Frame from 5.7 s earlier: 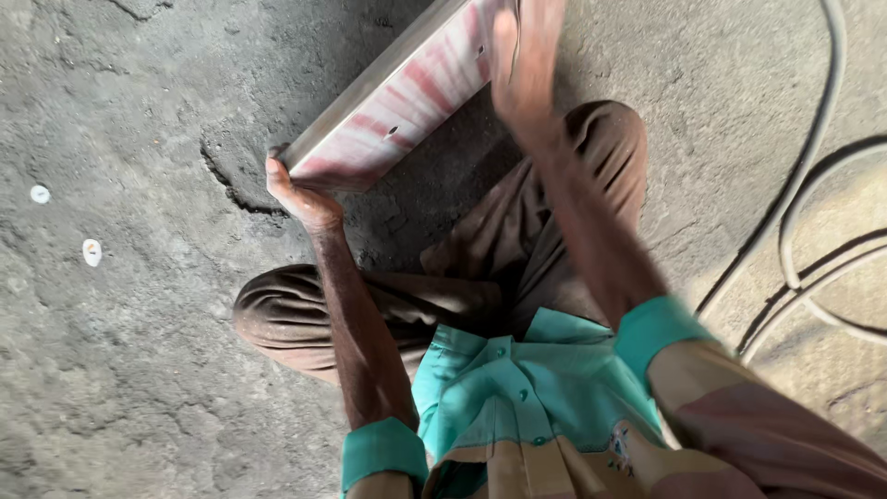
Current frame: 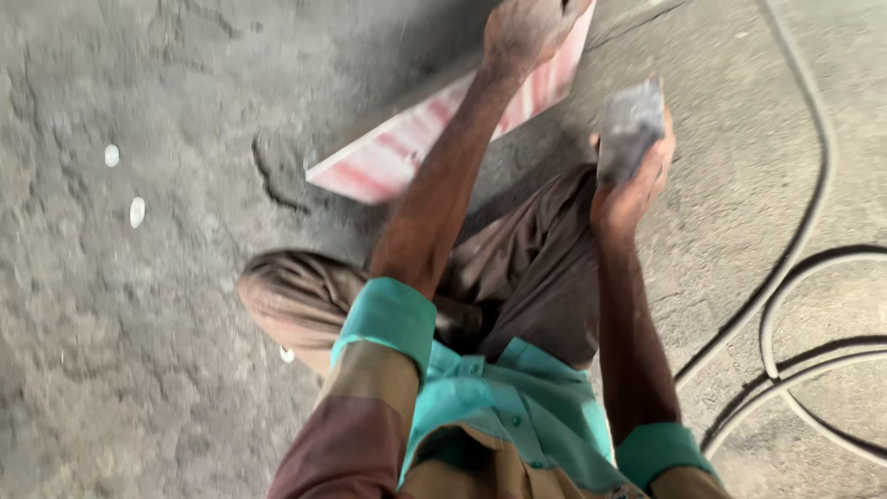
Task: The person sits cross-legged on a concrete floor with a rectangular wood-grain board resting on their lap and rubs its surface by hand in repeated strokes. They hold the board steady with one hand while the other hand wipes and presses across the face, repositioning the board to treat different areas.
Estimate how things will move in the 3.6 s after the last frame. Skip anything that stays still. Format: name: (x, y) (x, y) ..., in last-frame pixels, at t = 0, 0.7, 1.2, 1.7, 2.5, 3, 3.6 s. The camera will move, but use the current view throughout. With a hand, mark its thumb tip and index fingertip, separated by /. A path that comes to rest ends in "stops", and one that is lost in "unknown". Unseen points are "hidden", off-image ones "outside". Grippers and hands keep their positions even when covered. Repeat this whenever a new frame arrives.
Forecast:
red and white streaked rectangular board: (443, 118) (485, 103) (452, 102) (454, 86) (456, 50) (483, 40) (429, 46)
gray sanding block: (631, 132) (664, 45) (594, 58) hidden hidden hidden hidden
left hand: (602, 1)/outside (400, 58)/(413, 82) (370, 57)/(400, 90) (369, 35)/(394, 69) outside/(396, 38) outside/(349, 43) outside/(367, 20)
right hand: (667, 151)/(667, 114) (654, 100)/(692, 26) (574, 53)/outside (499, 114)/(507, 49) (492, 39)/outside (368, 60)/outside (478, 50)/outside

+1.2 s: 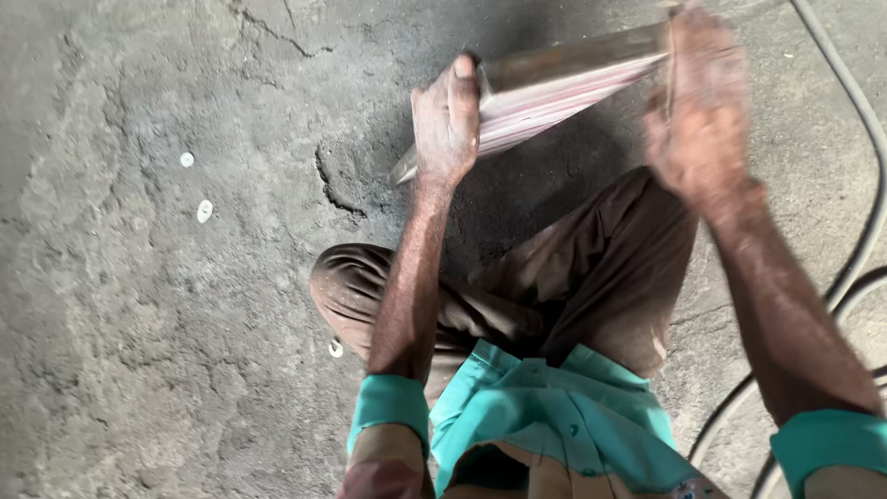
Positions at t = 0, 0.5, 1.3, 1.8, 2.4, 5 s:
red and white streaked rectangular board: (534, 104) (534, 91) (536, 60) (557, 53) (513, 56) hidden
gray sanding block: (675, 62) hidden hidden hidden hidden (590, 14)
left hand: (469, 60)/(481, 95) (469, 41)/(476, 78) outside/(478, 51) (419, 3)/(432, 56) outside/(453, 35) unknown
right hand: (653, 60)/(625, 8) (573, 118)/(584, 59) (570, 50)/outside (456, 68)/outside (562, 57)/outside (574, 6)/outside

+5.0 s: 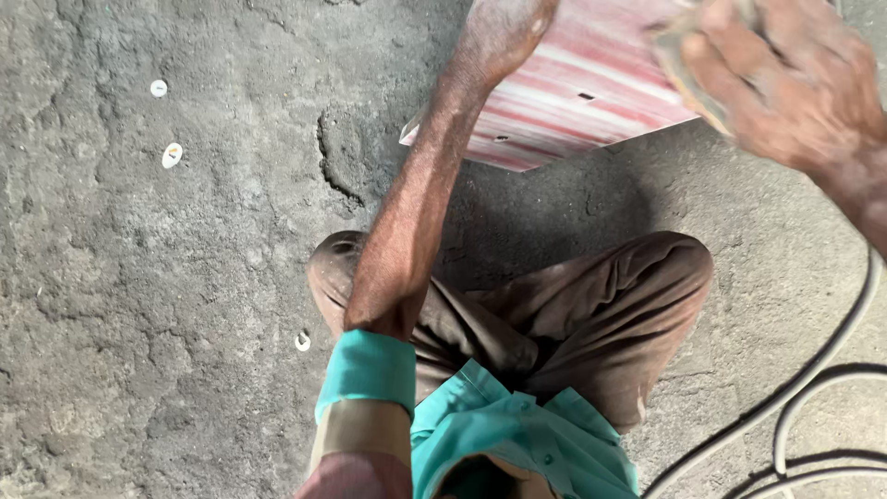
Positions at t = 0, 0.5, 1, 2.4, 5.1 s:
gray sanding block: (693, 62) (651, 66) (575, 50) hidden hidden
right hand: (676, 46)/(652, 17) (647, 51)/(603, 16) (629, 73)/(609, 14) (591, 88)/(646, 30) (565, 121)/(585, 45)

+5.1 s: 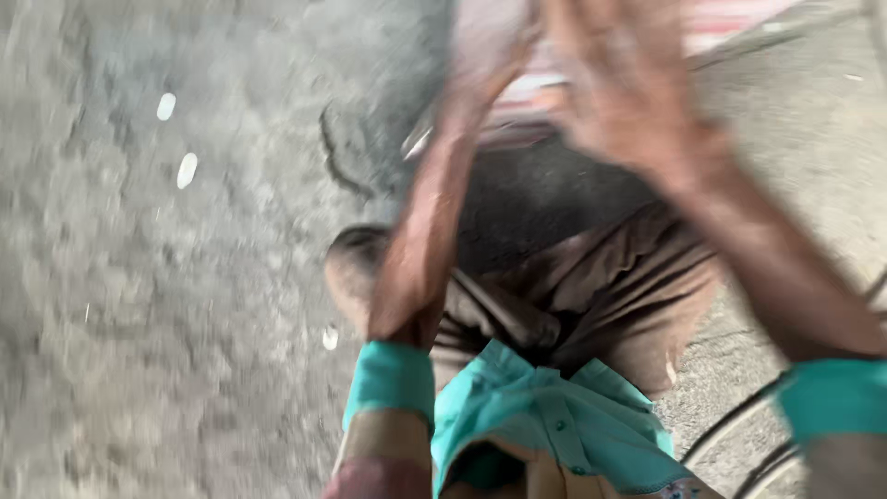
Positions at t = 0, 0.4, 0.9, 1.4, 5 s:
red and white streaked rectangular board: hidden (603, 46) (518, 62) (519, 69) hidden
gray sanding block: hidden (478, 9) hidden hidden (545, 29)
right hand: (567, 86)/(579, 3) (529, 58)/outside (572, 49)/outside (633, 61)/outside (598, 126)/(585, 51)

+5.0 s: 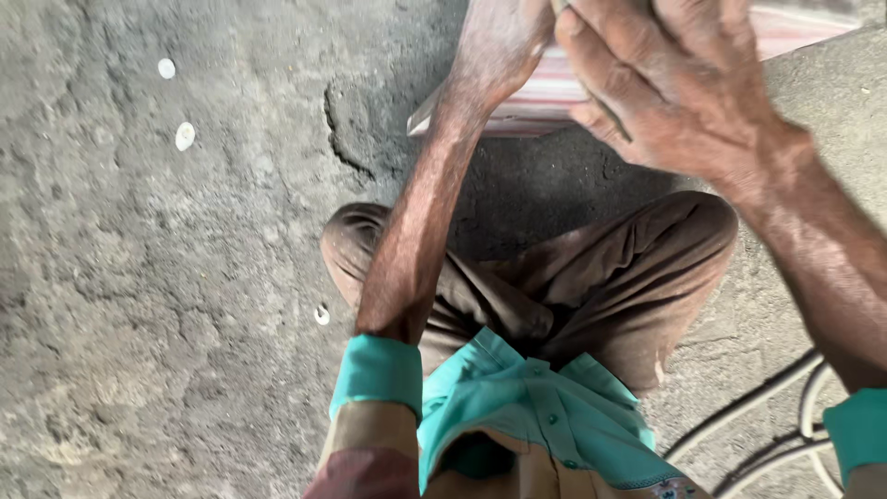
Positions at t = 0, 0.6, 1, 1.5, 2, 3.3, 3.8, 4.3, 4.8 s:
red and white streaked rectangular board: hidden (546, 55) (532, 58) (555, 64) (687, 57) (582, 80) (556, 79) (560, 73) (649, 69)
right hand: (611, 119)/(604, 40) (633, 31)/outside (645, 27)/outside (626, 153)/(691, 39) (583, 125)/(619, 58) (608, 90)/(693, 21) unknown

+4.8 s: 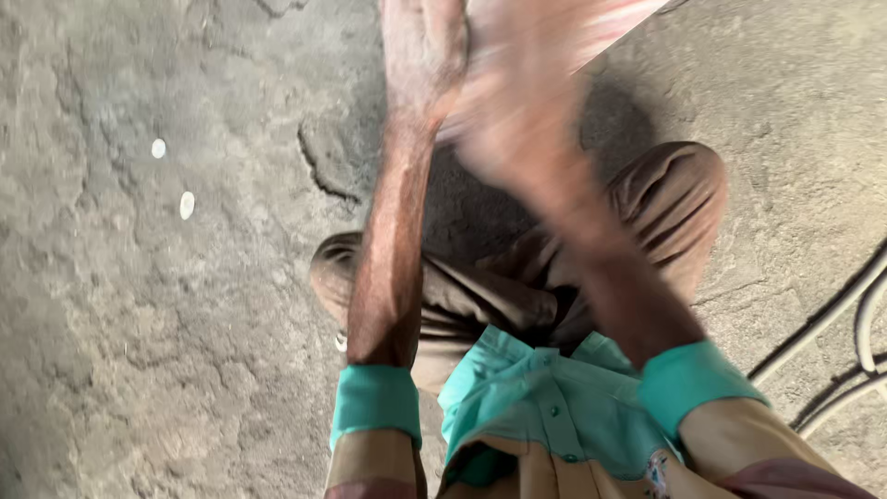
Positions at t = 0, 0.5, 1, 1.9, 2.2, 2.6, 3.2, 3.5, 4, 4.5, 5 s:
red and white streaked rectangular board: (589, 28) (463, 69) (471, 62) (361, 127) (341, 139) (325, 144) (367, 100) (402, 79) (357, 96) (406, 85) (417, 77)
gray sanding block: hidden (688, 46) (623, 13) hidden hidden hidden hidden (280, 71) hidden hidden hidden
left hand: outside (313, 20)/(364, 12) (293, 111)/(310, 69) (195, 122)/(230, 115) (168, 148)/(202, 135) (149, 148)/(188, 173) (222, 76)/(256, 67) (232, 59)/(251, 35) (230, 63)/(256, 41) (258, 66)/(265, 30) (275, 78)/(253, 31)
right hand: (526, 50)/outside (722, 41)/(730, 7) (584, 36)/outside (483, 106)/(495, 50) (480, 100)/(484, 78) (456, 101)/(464, 59) (417, 69)/outside (327, 93)/(321, 31) (381, 73)/(370, 2) (336, 96)/(334, 20) (342, 96)/(332, 22)

